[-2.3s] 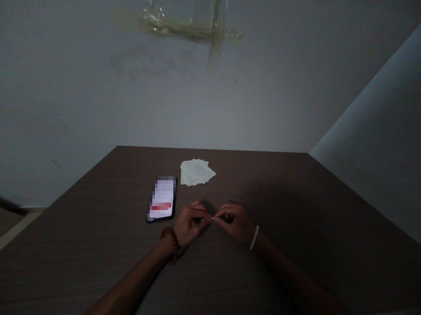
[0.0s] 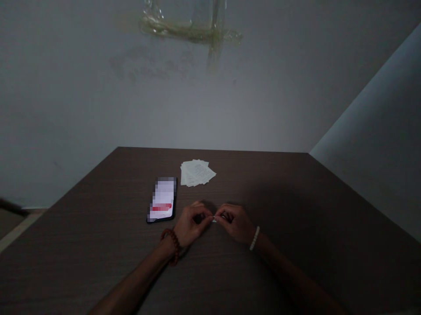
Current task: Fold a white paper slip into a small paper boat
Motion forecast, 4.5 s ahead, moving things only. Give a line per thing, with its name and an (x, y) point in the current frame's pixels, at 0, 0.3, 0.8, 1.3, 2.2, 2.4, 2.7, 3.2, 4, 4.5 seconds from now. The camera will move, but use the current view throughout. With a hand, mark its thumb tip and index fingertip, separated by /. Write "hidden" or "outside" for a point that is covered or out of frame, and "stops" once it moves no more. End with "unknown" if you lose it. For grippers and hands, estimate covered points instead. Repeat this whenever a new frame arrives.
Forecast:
left hand: (214, 217)/(212, 221) (211, 214)/(210, 221) (209, 213)/(211, 214) (209, 217)/(212, 218) (206, 225)/(204, 230) (207, 227)/(208, 230) (207, 226)/(207, 230) (208, 225)/(208, 227) (211, 222)/(210, 220) (213, 226)/(211, 222)
right hand: (215, 217)/(216, 220) (218, 216)/(218, 218) (219, 213)/(218, 214) (220, 217)/(215, 216) (220, 215)/(212, 214) (220, 215)/(212, 215) (222, 219)/(210, 217) (227, 220)/(215, 221) (223, 217)/(213, 211) (220, 214)/(215, 210)

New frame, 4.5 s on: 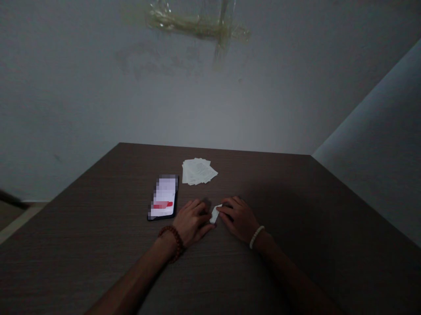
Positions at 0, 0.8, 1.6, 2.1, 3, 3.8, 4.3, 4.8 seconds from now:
left hand: (214, 225)/(211, 221) (215, 226)/(211, 221) (211, 220)/(212, 216) (210, 221)/(207, 223) (213, 233)/(216, 229) (215, 235)/(213, 233) (213, 222)/(213, 223) (207, 212)/(210, 212)
right hand: (221, 214)/(216, 209) (220, 214)/(214, 207) (221, 210)/(223, 211) (222, 217)/(215, 211) (217, 213)/(219, 207) (226, 202)/(226, 205) (232, 202)/(225, 202) (223, 211)/(221, 209)

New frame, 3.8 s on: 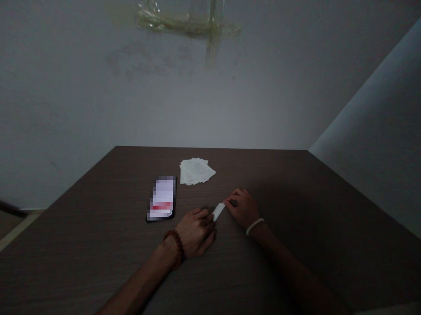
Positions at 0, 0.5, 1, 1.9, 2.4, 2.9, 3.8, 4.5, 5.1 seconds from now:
left hand: (215, 234)/(213, 232) (212, 221)/(213, 222) (206, 211)/(209, 211) (207, 210)/(210, 205) (207, 212)/(211, 205) (206, 211)/(211, 209) (203, 208)/(207, 205) (209, 212)/(210, 217) (210, 212)/(209, 219)
right hand: (225, 201)/(226, 203) (231, 200)/(224, 200) (223, 210)/(220, 207) (220, 206)/(219, 209) (219, 207)/(219, 209) (218, 210)/(218, 210) (215, 214)/(212, 209) (217, 212)/(213, 207) (218, 209)/(215, 210)

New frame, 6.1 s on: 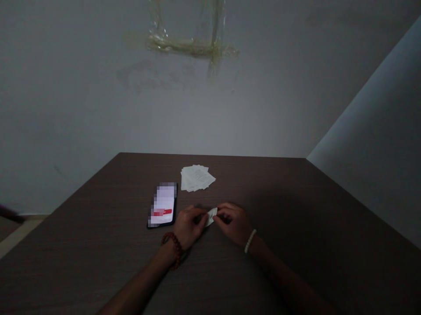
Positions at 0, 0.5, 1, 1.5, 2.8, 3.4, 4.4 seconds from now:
folded white paper slip: (211, 217) (212, 221) (211, 222) (212, 221) (207, 216) (208, 212) (239, 177)
left hand: (207, 215)/(208, 216) (209, 217)/(206, 225) (208, 217)/(204, 226) (208, 217)/(204, 227) (202, 209)/(202, 213) (201, 207)/(202, 207) (205, 219)/(210, 215)
right hand: (214, 218)/(214, 218) (215, 218)/(215, 221) (215, 217)/(216, 222) (215, 217)/(216, 222) (213, 224)/(213, 226) (217, 221)/(214, 223) (244, 183)/(243, 183)

